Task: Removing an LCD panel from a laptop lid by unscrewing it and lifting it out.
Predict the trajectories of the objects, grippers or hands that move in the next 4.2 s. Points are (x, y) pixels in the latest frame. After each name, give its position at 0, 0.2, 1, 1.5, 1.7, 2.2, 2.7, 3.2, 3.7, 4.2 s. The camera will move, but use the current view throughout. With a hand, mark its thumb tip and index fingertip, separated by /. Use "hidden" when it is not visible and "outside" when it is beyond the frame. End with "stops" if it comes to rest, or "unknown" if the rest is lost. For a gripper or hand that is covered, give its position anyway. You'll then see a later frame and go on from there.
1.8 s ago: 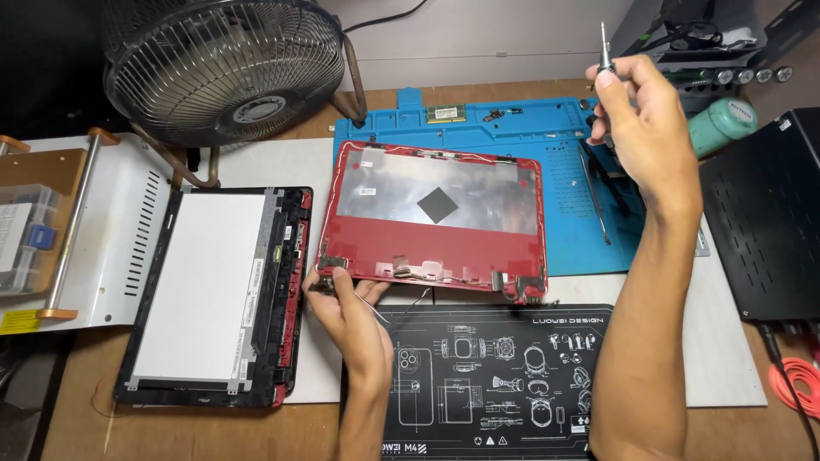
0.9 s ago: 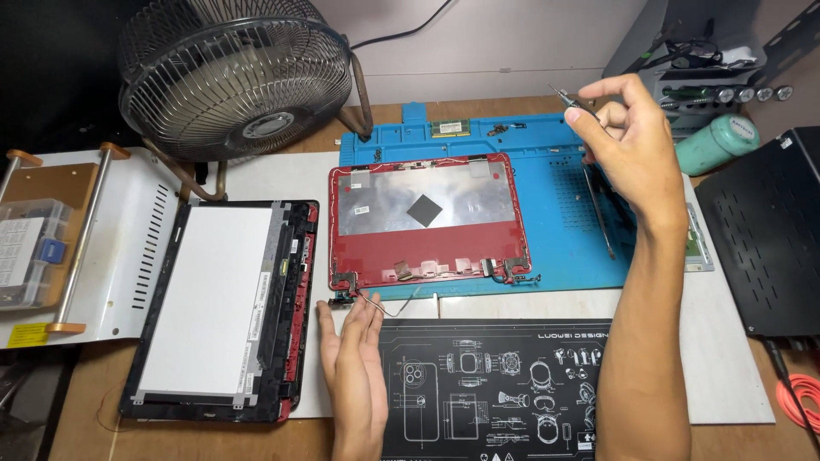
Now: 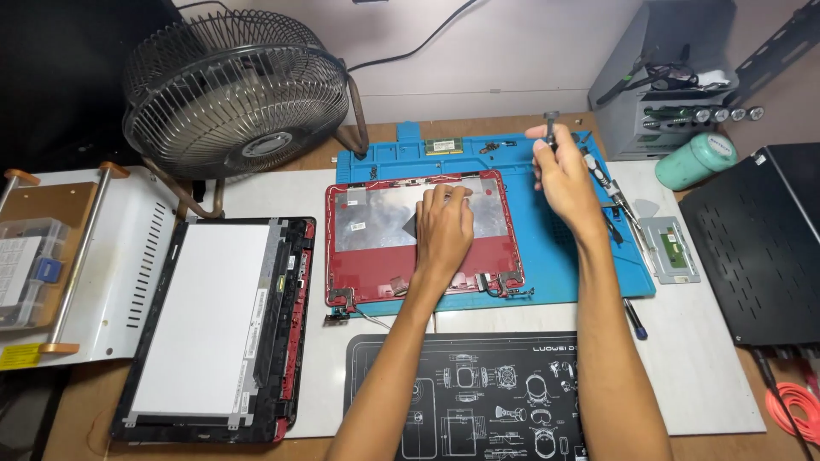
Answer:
precision screwdriver with silver cap: (550, 138) (527, 151) (523, 161) (524, 157) (525, 157) (566, 145) (570, 226) (585, 230) (576, 223) (545, 233)
left hand: (465, 205)/(469, 197) (466, 215)/(473, 206) (474, 226)/(477, 210) (474, 229)/(477, 210) (475, 230)/(478, 211) (524, 289)/(505, 238) (516, 306)/(511, 256) (522, 292)/(529, 291) (524, 269)/(515, 249) (523, 273)/(503, 238)
right hand: (542, 143)/(529, 139) (537, 131)/(514, 167) (520, 136)/(513, 169) (523, 154)/(511, 133) (520, 156)/(515, 136) (558, 145)/(567, 132) (552, 231)/(561, 220) (566, 229)/(576, 222) (559, 226)/(567, 214) (533, 239)/(535, 222)

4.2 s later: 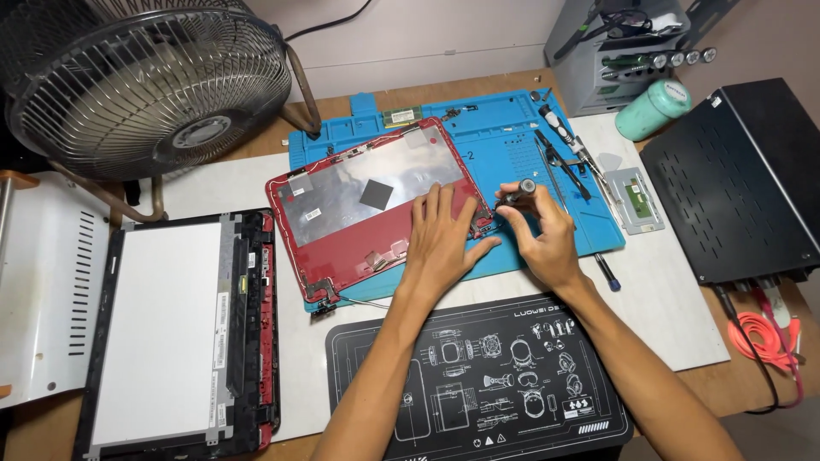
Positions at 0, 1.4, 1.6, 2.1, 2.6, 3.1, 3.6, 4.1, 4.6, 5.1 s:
right hand: (502, 206)/(503, 188) (488, 204)/(505, 180) (492, 201)/(512, 173) (495, 198)/(520, 172) stops

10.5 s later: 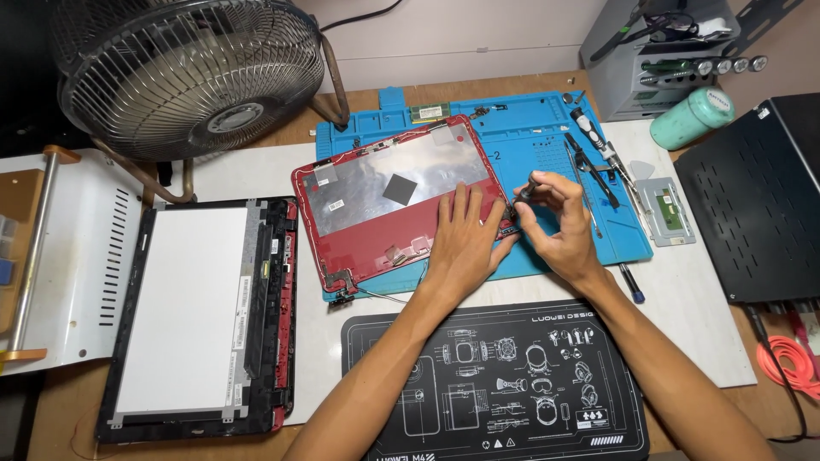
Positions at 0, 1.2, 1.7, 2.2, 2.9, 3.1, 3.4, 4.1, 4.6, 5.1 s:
precision screwdriver with silver cap: (524, 195) (575, 161) (549, 161) (526, 176) (534, 186) (536, 208) (522, 212) (523, 213) (528, 205) (531, 203)
right hand: (520, 204)/(537, 173) (565, 164)/(566, 152) (549, 161)/(539, 154) (539, 178)/(516, 171) (537, 185)/(521, 180) (523, 201)/(523, 194) (508, 215)/(516, 205) (507, 220)/(519, 212) (514, 210)/(524, 202) (518, 206)/(530, 196)

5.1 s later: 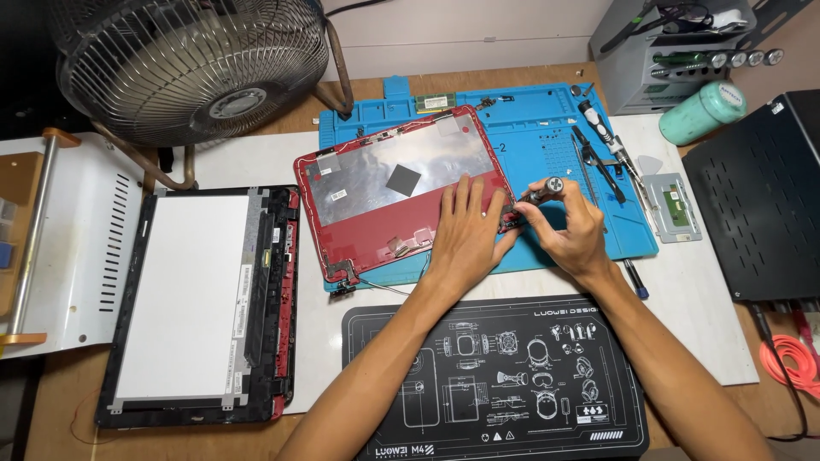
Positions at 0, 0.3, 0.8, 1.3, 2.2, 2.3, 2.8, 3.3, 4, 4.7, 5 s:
precision screwdriver with silver cap: (537, 196) (535, 196) (535, 197) (529, 201) (524, 203) (528, 202) (528, 201) (525, 198) stops
left hand: (515, 230)/(500, 195) (514, 232)/(499, 193) (513, 233)/(499, 195) (512, 233)/(499, 194) (513, 229)/(509, 165) (517, 226)/(527, 175) (521, 225)/(544, 188) (521, 224)/(538, 181) (523, 230)/(531, 178) stops
right hand: (523, 199)/(536, 188) (521, 201)/(534, 190) (522, 201)/(533, 190) (516, 205)/(527, 193) (510, 210)/(522, 198) (517, 211)/(533, 205) (511, 207)/(527, 200) (517, 203)/(525, 200) (518, 204)/(526, 198) (512, 202)/(524, 193) (511, 206)/(521, 192)

